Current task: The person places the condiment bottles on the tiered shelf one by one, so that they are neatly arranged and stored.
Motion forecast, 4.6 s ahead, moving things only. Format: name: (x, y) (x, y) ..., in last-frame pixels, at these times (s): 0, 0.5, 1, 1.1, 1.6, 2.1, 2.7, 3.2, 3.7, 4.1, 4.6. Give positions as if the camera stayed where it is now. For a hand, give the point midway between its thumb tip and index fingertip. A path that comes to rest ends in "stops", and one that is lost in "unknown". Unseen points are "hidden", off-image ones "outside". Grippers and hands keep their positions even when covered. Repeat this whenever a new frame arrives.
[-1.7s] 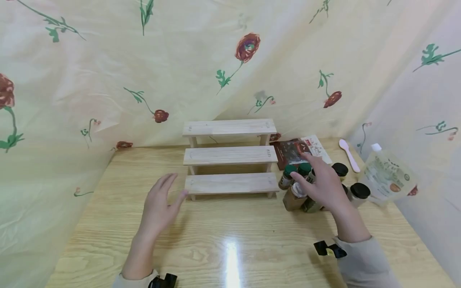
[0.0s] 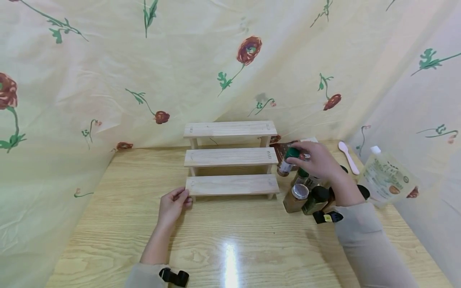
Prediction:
green-capped bottle of red spice: (287, 162) (280, 144) (246, 126) (241, 124) (229, 119) (215, 116) (202, 119) stops
right hand: (295, 155) (288, 134) (254, 115) (248, 113) (234, 108) (218, 105) (205, 107) (219, 114) (237, 124) (254, 131) (273, 141)

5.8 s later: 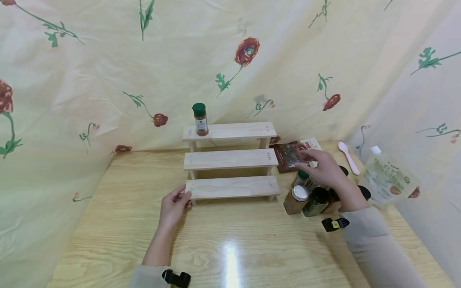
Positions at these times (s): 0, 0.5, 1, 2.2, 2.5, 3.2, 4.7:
green-capped bottle of beige spice: (300, 178) (301, 176) (300, 175) (286, 132) (274, 125) (244, 118) (229, 117)
right hand: (304, 159) (308, 170) (308, 168) (295, 122) (282, 114) (250, 106) (252, 118)

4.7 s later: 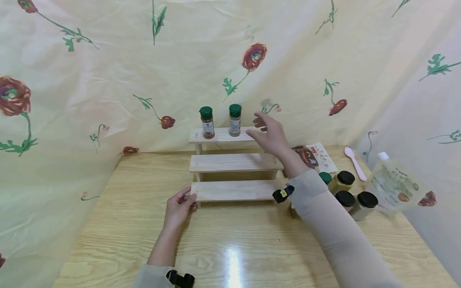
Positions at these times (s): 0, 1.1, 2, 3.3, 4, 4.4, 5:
green-capped bottle of white seasoning: (318, 183) (318, 183) (318, 183) (320, 182) (313, 157) (308, 145) (296, 127)
right hand: (257, 122) (290, 142) (315, 155) (328, 174) (323, 149) (319, 135) (306, 115)

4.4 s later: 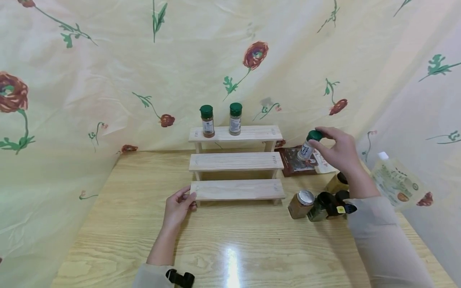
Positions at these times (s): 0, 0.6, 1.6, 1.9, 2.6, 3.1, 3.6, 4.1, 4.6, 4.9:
green-capped bottle of white seasoning: (309, 145) (297, 126) (264, 118) stops
right hand: (320, 135) (307, 115) (272, 106) (276, 106) (293, 126) (305, 135) (317, 145) (334, 158) (348, 176) (347, 177)

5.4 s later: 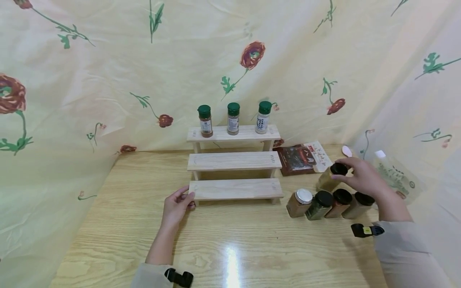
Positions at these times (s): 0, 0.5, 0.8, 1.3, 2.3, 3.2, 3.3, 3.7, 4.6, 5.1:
black-lidded jar of yellow spice: (332, 177) (320, 162) (313, 156) (292, 149) (254, 148) (223, 149) (220, 148) (211, 148) (206, 149) (206, 150)
right hand: (340, 169) (328, 152) (321, 146) (300, 139) (258, 137) (225, 139) (221, 139) (212, 138) (207, 139) (232, 144)

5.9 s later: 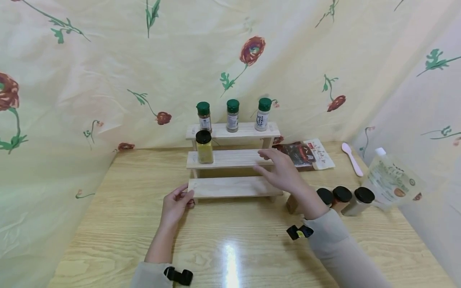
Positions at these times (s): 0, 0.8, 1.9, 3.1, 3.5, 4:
silver-lidded jar of brown spice: (292, 205) (292, 205) (302, 206) (286, 169) (268, 157) (249, 150)
right hand: (263, 160) (300, 177) (305, 195) (289, 159) (274, 148) (253, 139)

